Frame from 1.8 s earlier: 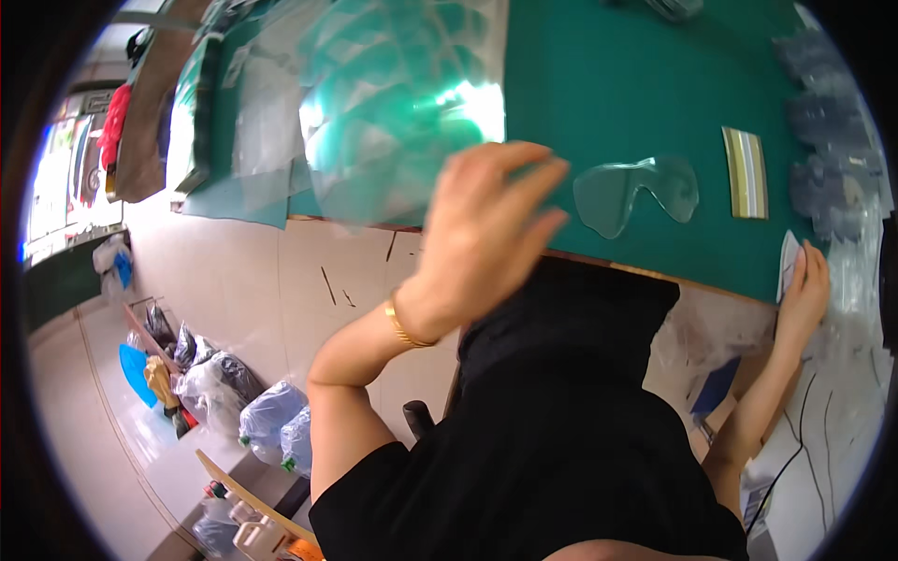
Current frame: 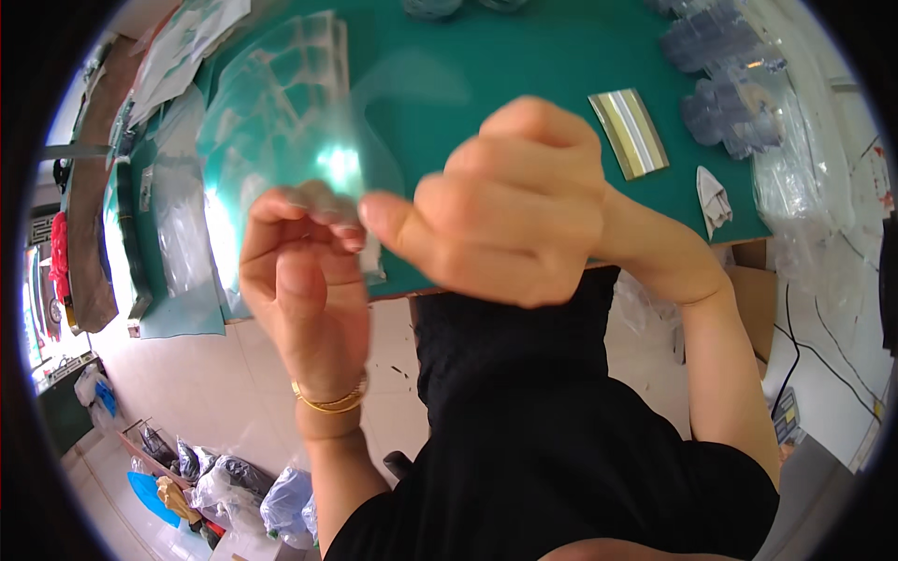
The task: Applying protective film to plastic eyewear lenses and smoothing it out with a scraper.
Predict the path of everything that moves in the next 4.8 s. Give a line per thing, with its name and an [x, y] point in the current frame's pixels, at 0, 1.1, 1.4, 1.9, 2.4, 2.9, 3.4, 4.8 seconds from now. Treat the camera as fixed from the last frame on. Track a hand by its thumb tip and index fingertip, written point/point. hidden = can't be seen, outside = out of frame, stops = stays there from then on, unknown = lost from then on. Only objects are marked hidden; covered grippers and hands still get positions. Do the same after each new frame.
translucent lens-shaped protective film: [393, 123] [571, 256] [524, 193] [587, 279] [547, 256] [520, 225] [509, 243] [522, 224]
left hand: [301, 230]/[294, 198] [497, 303]/[476, 294] [465, 256]/[439, 231] [511, 335]/[488, 312] [489, 324]/[458, 319] [454, 294]/[420, 281] [460, 335]/[401, 352] [459, 296]/[419, 280]
right hand: [419, 167]/[440, 189] [626, 220]/[628, 224] [598, 180]/[598, 194] [635, 251]/[639, 248] [615, 232]/[621, 227] [596, 203]/[605, 208] [568, 208]/[584, 215] [598, 197]/[604, 201]

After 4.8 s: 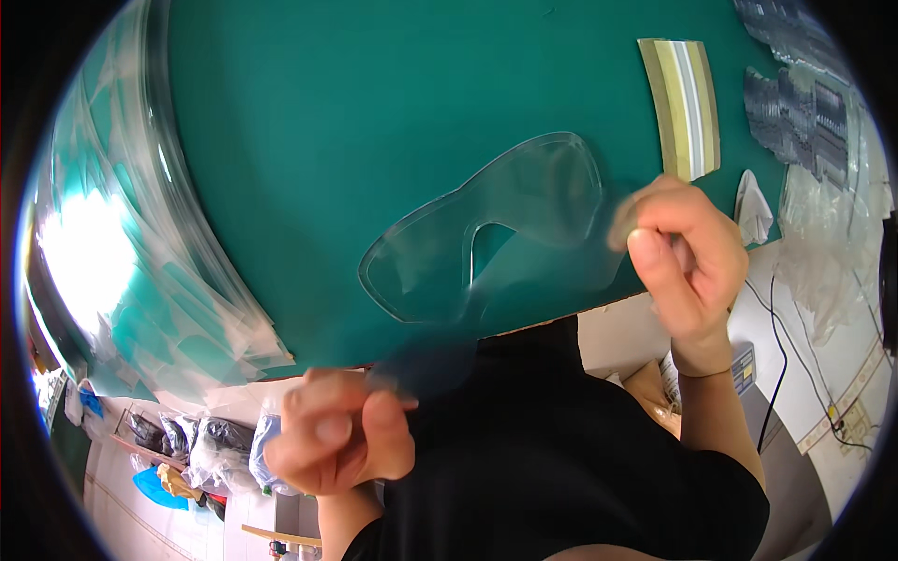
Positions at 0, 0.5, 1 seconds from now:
translucent lens-shaped protective film: [484, 292] [471, 221] [474, 219]
left hand: [389, 398]/[325, 428] [376, 315]/[309, 295] [370, 306]/[298, 276]
right hand: [621, 231]/[627, 232] [604, 199]/[606, 211] [601, 196]/[606, 208]

